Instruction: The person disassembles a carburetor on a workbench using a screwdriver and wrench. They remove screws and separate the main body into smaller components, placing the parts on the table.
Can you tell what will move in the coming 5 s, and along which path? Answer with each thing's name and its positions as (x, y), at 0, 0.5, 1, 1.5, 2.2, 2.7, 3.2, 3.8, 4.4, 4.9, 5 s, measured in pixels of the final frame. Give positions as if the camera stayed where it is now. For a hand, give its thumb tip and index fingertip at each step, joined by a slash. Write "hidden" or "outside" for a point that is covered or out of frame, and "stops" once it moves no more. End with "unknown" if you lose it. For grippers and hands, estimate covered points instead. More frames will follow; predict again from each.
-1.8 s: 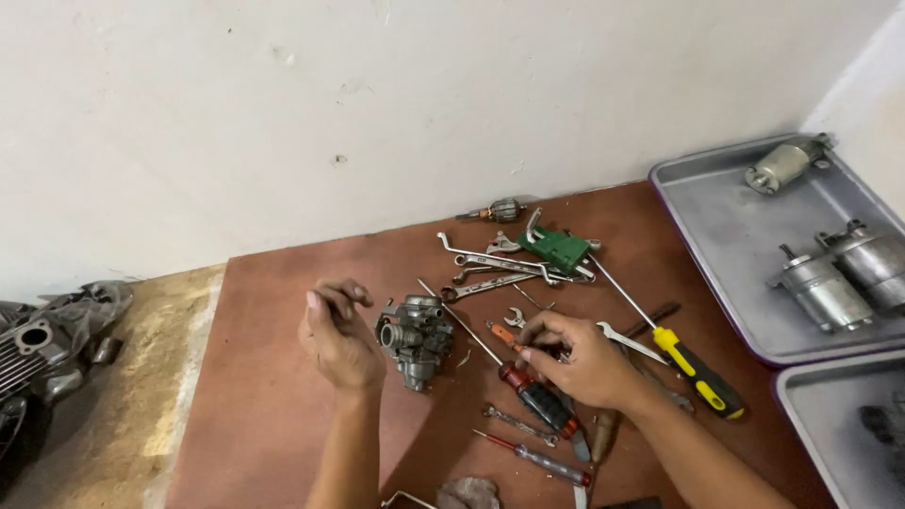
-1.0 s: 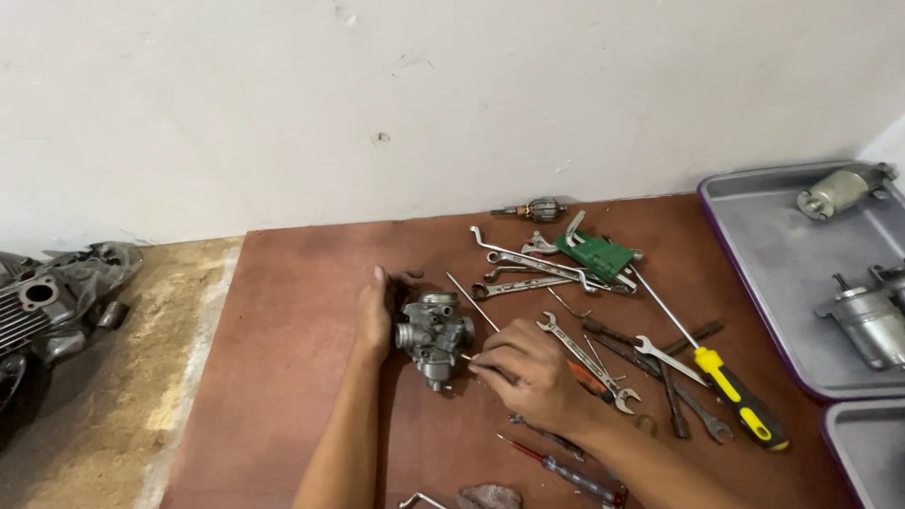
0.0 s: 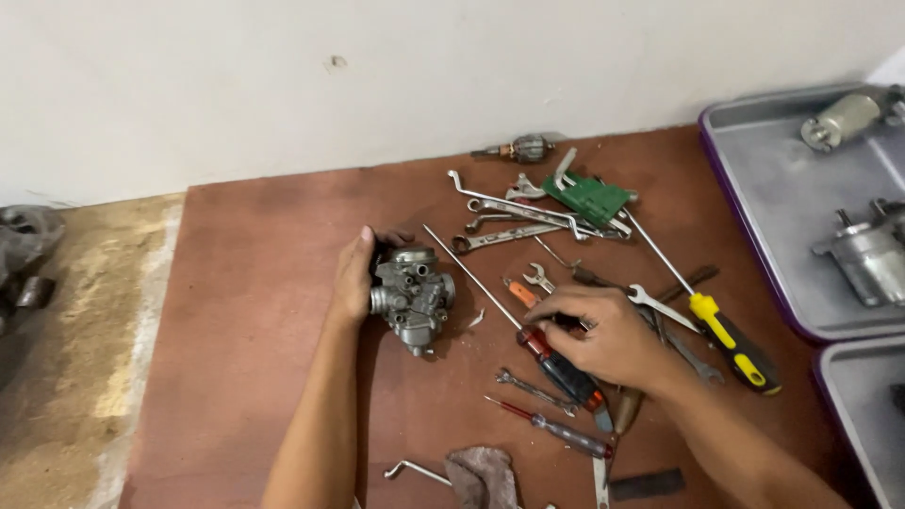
grey metal carburetor: (412, 297) (412, 298) (414, 298) (418, 300) (432, 307) stops
small brass screw: hidden hidden hidden (446, 321) (454, 300) (471, 283) stops
left hand: (370, 227)/(409, 242) (373, 224)/(414, 245) (369, 228)/(410, 246) (367, 222)/(403, 237) (417, 241)/(441, 260) (478, 298)/(480, 273) (475, 292)/(478, 293) (464, 286)/(469, 284) (471, 290)/(473, 277) stops
right hand: (546, 328)/(533, 323) (636, 384)/(635, 377) (613, 391)/(624, 385) (457, 322)/(454, 316) (463, 304)/(458, 292) (477, 283)/(478, 278) (480, 293)/(480, 290) (499, 284)/(485, 282) (489, 288)/(484, 287) (492, 293)/(487, 275) (492, 289)/(488, 280)

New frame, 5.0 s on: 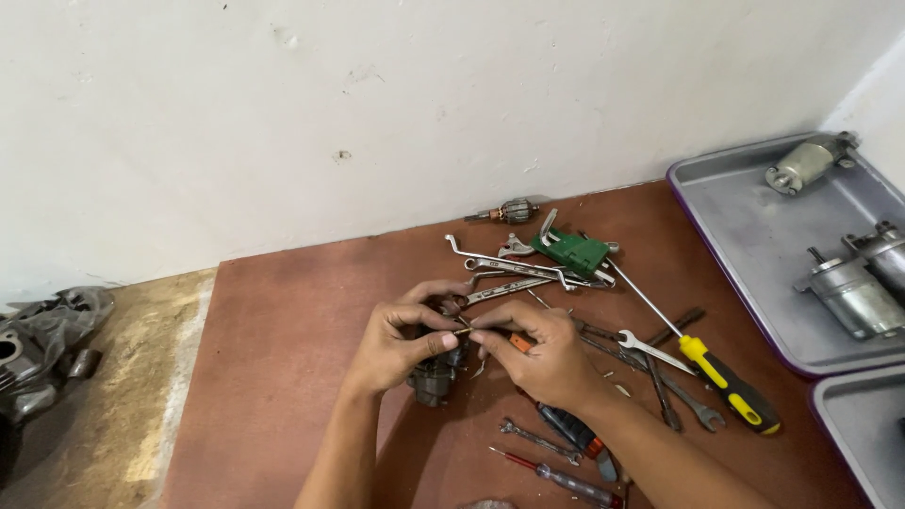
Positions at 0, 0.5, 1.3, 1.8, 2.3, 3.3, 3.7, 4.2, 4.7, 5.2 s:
small red-shaft screwdriver with clear handle: (560, 478) (560, 478) (560, 478) (560, 478) (560, 478) (560, 478) (560, 478) (524, 426) (486, 371) (493, 372)
small brass screw: (462, 331) (464, 331) (464, 335) (432, 374) hidden hidden hidden hidden hidden hidden
left hand: (463, 342)/(463, 327) (465, 336)/(470, 328) (401, 301)/(462, 273) (354, 294)/(437, 254) (367, 301)/(446, 259) (377, 304)/(450, 260) (370, 296)/(450, 258) (371, 299)/(448, 260) stops
right hand: (480, 334)/(475, 326) (474, 332)/(468, 330) (468, 340)/(475, 335) (443, 379)/(443, 373) (434, 380)/(433, 374) (454, 389)/(440, 381) (529, 385)/(533, 378) (525, 465)/(533, 469) (474, 374)/(470, 360) (469, 372)/(476, 373)

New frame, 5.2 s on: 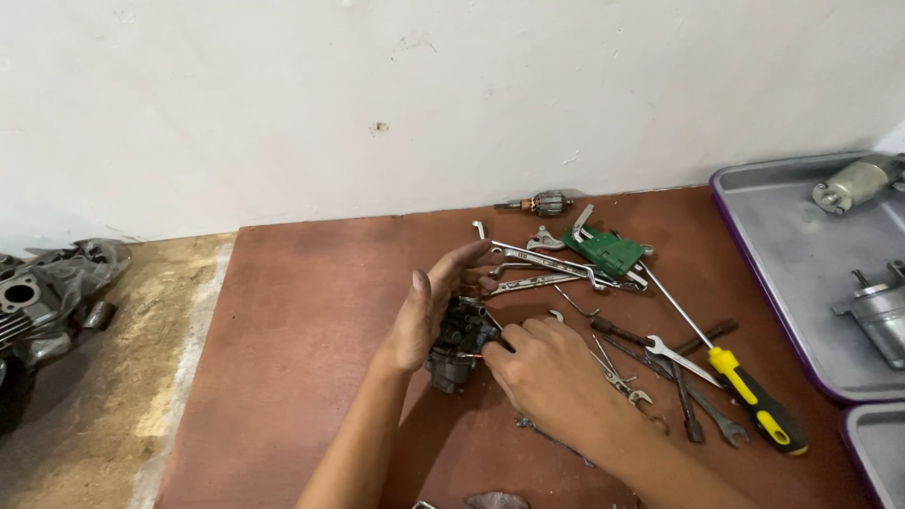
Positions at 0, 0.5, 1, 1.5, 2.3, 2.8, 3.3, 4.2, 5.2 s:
small red-shaft screwdriver with clear handle: (520, 361) (544, 351) (546, 346) (500, 352) (539, 335) (518, 367) (514, 363) (504, 367) (491, 374)
left hand: (419, 277)/(490, 243) (420, 276)/(491, 242) (490, 316)/(512, 314) (473, 344)/(512, 324) (498, 335)/(493, 348) (466, 292)/(503, 305) (461, 290)/(503, 305) (463, 291)/(505, 304) (445, 281)/(498, 269)
right hand: (498, 358)/(505, 359) (500, 358)/(497, 349) (500, 357)/(497, 347) (516, 368)/(503, 362) (543, 351)/(537, 339) (522, 376)/(522, 369) (515, 374)/(510, 362) (528, 387)/(512, 363) (495, 384)/(508, 380)

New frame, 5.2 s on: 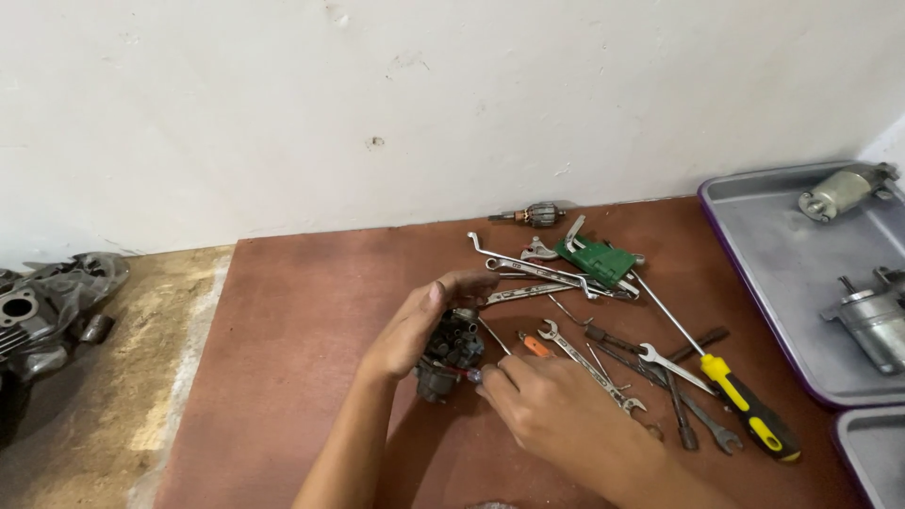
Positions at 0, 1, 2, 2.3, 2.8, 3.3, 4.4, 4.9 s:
small red-shaft screwdriver with clear handle: (485, 379) (494, 378) (488, 375) (493, 382) (495, 382) (512, 368) (507, 359) (504, 363)
left hand: (440, 288)/(491, 277) (408, 264)/(429, 254) (453, 281)/(451, 311) (454, 282)/(454, 311) (455, 278)/(448, 320) (457, 274)/(449, 316) (459, 276)/(449, 302) (459, 277)/(449, 312)
right hand: (489, 390)/(501, 385) (514, 388)/(511, 389) (501, 393)/(488, 372) (504, 399)/(492, 379) (510, 396)/(497, 375) (515, 381)/(512, 361) (523, 373)/(506, 351) (504, 379)/(499, 365)

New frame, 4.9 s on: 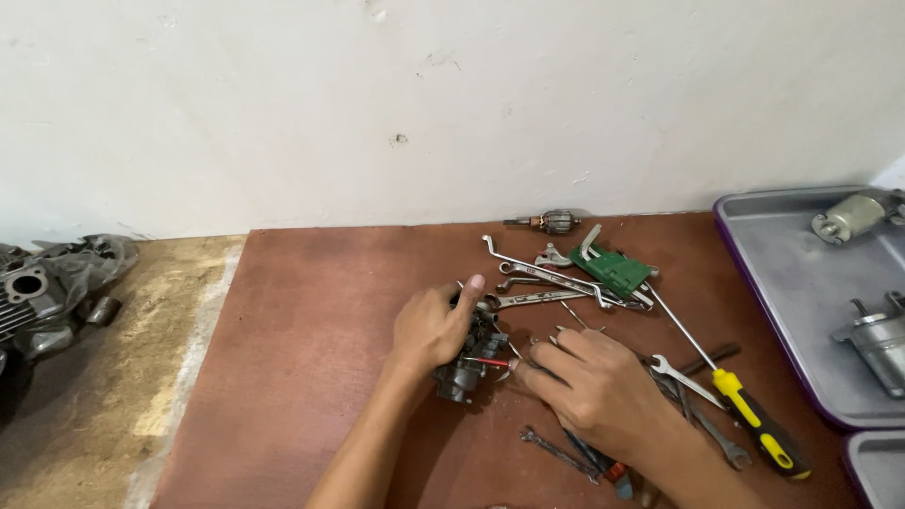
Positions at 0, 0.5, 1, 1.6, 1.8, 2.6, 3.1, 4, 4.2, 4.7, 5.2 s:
right hand: (523, 382)/(518, 368) (539, 378)/(525, 364) (521, 379)/(518, 363) (534, 390)/(518, 367) (533, 379)/(514, 358) (536, 388)/(520, 363) (526, 390)/(528, 363) (526, 380)/(512, 360) (524, 372)/(516, 357) (531, 388)/(531, 375) (529, 375)/(541, 375)

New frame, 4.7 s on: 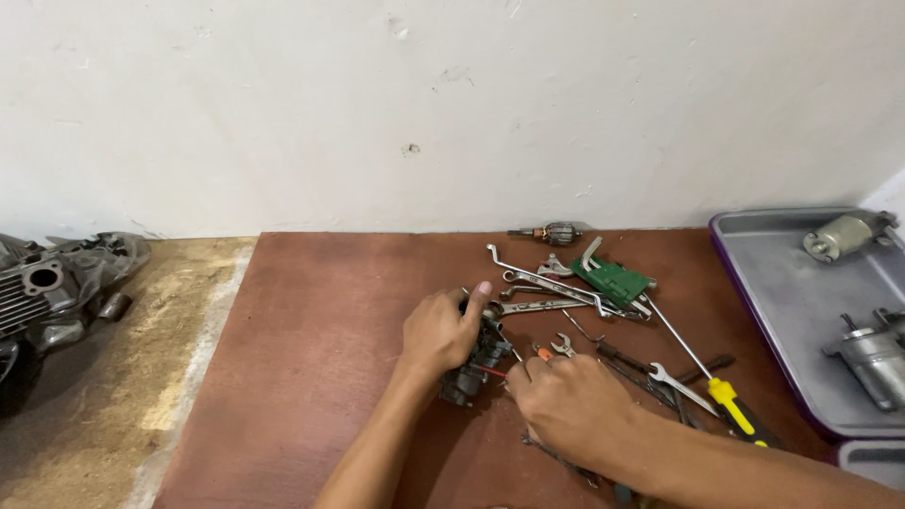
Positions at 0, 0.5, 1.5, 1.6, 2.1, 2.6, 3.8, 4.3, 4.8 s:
grey metal carburetor: (472, 359) (473, 357) (495, 379) stops
small red-shaft screwdriver with clear handle: (519, 380) (527, 376) (545, 391) (546, 392) (550, 397) (556, 405) stops
left hand: (484, 283)/(466, 323) (485, 283)/(461, 331) (552, 310)/(489, 330) (554, 308)/(487, 327) (553, 309)/(483, 322) stops
right hand: (531, 394)/(532, 382) (530, 382)/(542, 382) (538, 397)/(543, 384) (543, 395)/(545, 377) (547, 398)/(547, 378) (548, 417)/(544, 412) (547, 407)/(550, 392) (547, 408)/(553, 398) (545, 413)/(552, 424)

